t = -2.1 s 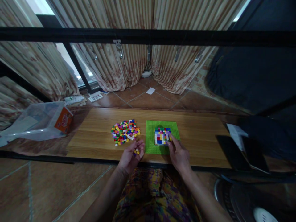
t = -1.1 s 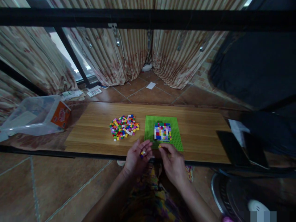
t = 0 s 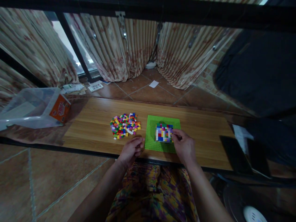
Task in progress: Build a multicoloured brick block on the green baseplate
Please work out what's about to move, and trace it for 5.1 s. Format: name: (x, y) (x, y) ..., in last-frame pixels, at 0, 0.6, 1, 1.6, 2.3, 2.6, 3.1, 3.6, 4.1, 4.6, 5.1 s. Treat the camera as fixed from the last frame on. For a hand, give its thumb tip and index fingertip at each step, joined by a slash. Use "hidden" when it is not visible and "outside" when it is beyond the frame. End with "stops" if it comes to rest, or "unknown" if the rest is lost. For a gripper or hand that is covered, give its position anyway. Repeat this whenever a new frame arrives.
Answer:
small white brick: hidden hidden hidden (136, 147) (170, 140) (175, 134) (173, 134) (172, 133) (173, 134) (172, 136) (173, 136)
left hand: (144, 140)/(144, 141) (145, 140)/(144, 142) (143, 138)/(144, 140) (134, 134)/(143, 138) (135, 135)/(144, 137) (136, 136)/(144, 137) stops
right hand: (173, 134)/(171, 132) (173, 132)/(174, 130) (173, 131)/(175, 129) (139, 149)/(134, 146) (169, 141)/(169, 141) (176, 135)/(174, 135) (174, 134)/(173, 133) (172, 133)/(172, 133) (174, 132)/(173, 132) (174, 137)/(174, 135) (175, 136)/(173, 135)

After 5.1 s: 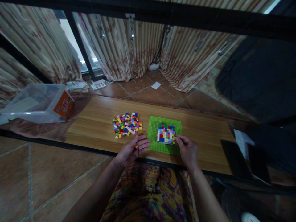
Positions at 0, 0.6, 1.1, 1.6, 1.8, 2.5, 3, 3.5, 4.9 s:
small yellow brick: (136, 146) (137, 147) (136, 146) (137, 146) (137, 146) (136, 147) (142, 146) (176, 138) (174, 136)
left hand: (139, 136)/(145, 137) (138, 136)/(145, 137) (138, 136)/(146, 137) (139, 136)/(145, 137) (139, 136)/(146, 137) (133, 133)/(144, 137) (134, 134)/(144, 137) stops
right hand: (176, 137)/(175, 137) (176, 140)/(175, 139) (175, 136)/(175, 135) (174, 136)/(176, 135) (175, 136)/(176, 135) (138, 151)/(134, 147) (143, 148)/(140, 146) (177, 140)/(175, 138) (176, 137)/(174, 136)

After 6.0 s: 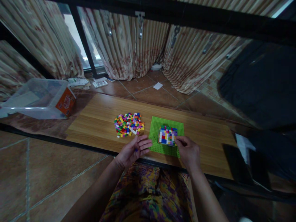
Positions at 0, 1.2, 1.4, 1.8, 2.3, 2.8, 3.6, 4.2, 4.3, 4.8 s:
small purple brick: (136, 149) (138, 149) (136, 151) (138, 150) (177, 140) (175, 138) (176, 138) (176, 139) hidden hidden
left hand: (138, 135)/(147, 137) (136, 134)/(146, 137) (134, 134)/(146, 137) (134, 134)/(145, 138) (137, 134)/(146, 136) (138, 134)/(146, 136) (137, 134)/(146, 136) (138, 135)/(146, 136) (136, 135)/(145, 136) (124, 140)/(116, 126)
right hand: (176, 139)/(175, 139) (174, 138)/(174, 140) (148, 150)/(145, 149) (140, 152)/(137, 151) (180, 142)/(177, 141) (178, 139)/(174, 137) (177, 138)/(175, 137) (176, 138)/(177, 139) (180, 139)/(181, 140) (145, 142)/(145, 134)

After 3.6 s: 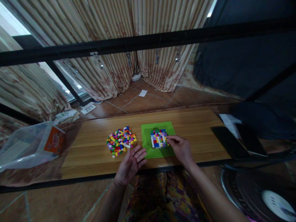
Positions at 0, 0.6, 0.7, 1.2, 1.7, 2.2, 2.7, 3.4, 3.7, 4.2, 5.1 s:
long white brick: (127, 146) (127, 146) (127, 146) (127, 146) (127, 146) (128, 147) (132, 148) (171, 149) (165, 141) (156, 138) (156, 136)
left hand: (130, 148)/(140, 147) (131, 148)/(140, 147) (129, 149)/(138, 148) (119, 159)/(108, 148) (126, 155)/(119, 140) (122, 156)/(119, 142) (121, 155)/(120, 143) (122, 151)/(119, 143) stops
right hand: (167, 139)/(166, 138) (166, 139)/(169, 139) (169, 139)/(171, 139) (139, 153)/(137, 145) (133, 149)/(131, 144) (129, 148)/(128, 147) (133, 149)/(132, 151) (172, 150)/(170, 148) (167, 144)/(165, 141) (160, 137)/(157, 138) (159, 136)/(158, 137)

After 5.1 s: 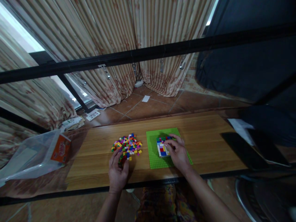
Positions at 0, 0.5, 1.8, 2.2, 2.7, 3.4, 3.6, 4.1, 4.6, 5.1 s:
yellow brick: (140, 152) (140, 152) (140, 152) (140, 152) (141, 153) (163, 152) (170, 144) stops
left hand: (126, 160)/(124, 153) (127, 160)/(124, 153) (125, 161)/(124, 153) (119, 163)/(121, 153) (118, 164)/(120, 153) (119, 162)/(121, 153) (120, 161)/(121, 153) stops
right hand: (166, 144)/(164, 144) (165, 143)/(164, 144) (181, 142)/(178, 142) (145, 167)/(142, 167) (143, 154)/(139, 153) (166, 154)/(163, 153) (171, 144)/(169, 145) stops

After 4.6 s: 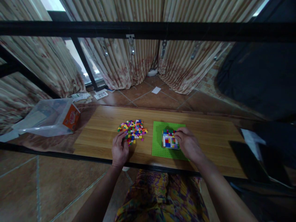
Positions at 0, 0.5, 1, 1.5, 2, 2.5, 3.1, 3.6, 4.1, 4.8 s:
left hand: (125, 140)/(128, 134) (126, 140)/(128, 134) (126, 140)/(127, 134) (166, 139)/(166, 128) (170, 137)/(169, 127) (170, 138)/(170, 128) (171, 138)/(171, 128) (171, 138)/(172, 129) (152, 146)/(153, 136) (138, 139)/(141, 136)
right hand: (176, 135)/(173, 138) (176, 136)/(173, 138) (177, 136)/(175, 137) (182, 138)/(178, 139) (177, 138)/(176, 140) (179, 138)/(178, 139) (177, 136)/(176, 136) (177, 135)/(176, 135) (180, 136)/(179, 136) (200, 145)/(198, 145)

